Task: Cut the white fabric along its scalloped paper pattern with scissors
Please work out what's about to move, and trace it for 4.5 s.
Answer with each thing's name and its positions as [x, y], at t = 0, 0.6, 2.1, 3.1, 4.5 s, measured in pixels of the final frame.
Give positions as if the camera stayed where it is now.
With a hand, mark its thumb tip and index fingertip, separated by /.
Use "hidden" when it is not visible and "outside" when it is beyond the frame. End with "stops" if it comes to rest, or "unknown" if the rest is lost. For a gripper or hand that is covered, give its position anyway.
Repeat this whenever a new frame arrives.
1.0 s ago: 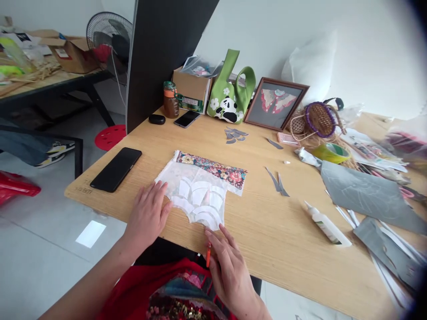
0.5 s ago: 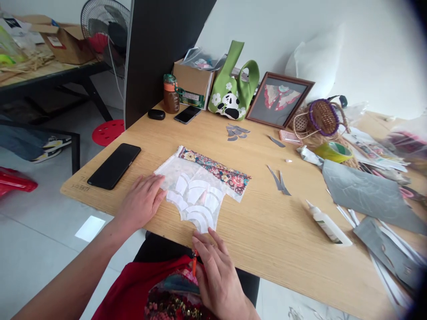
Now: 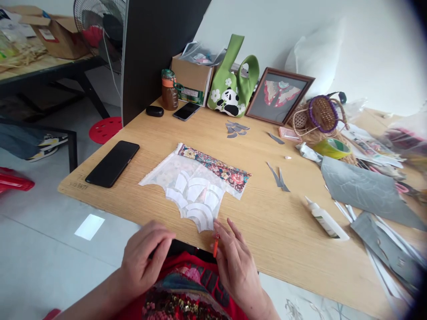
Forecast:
white fabric with paper pattern and floral strip: [197, 184] [199, 197] stops
orange-handled scissors: [216, 245] [219, 272] [208, 286] [208, 282] [211, 277]
left hand: [164, 241]/[175, 241] [193, 246]/[193, 264] [193, 242]/[195, 254] [204, 252]/[195, 262] [208, 243]/[204, 264]
right hand: [220, 246]/[213, 227] [226, 272]/[217, 251] [205, 300]/[198, 284] [205, 287]/[197, 277] [213, 283]/[207, 290]

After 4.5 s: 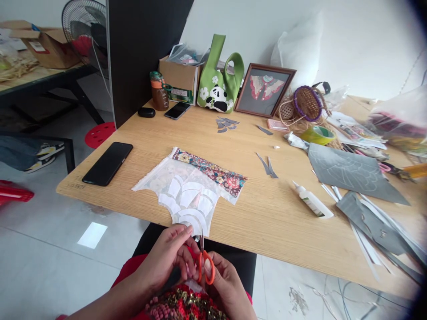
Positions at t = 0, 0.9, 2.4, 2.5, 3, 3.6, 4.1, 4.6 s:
left hand: [198, 226]/[196, 246] [192, 216]/[191, 215] [208, 221]/[208, 210] [208, 220]/[207, 209] [210, 224]/[208, 216] [211, 226]/[207, 218] [211, 228]/[207, 218] [211, 231]/[208, 221]

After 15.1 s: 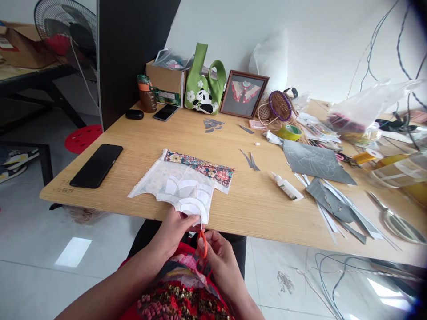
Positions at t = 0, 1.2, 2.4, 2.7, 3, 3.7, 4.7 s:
left hand: [203, 216]/[202, 208] [201, 214]/[197, 203] [199, 218]/[196, 208] [199, 218]/[195, 207] [197, 214]/[192, 205] [197, 219]/[194, 207] [196, 220]/[195, 209]

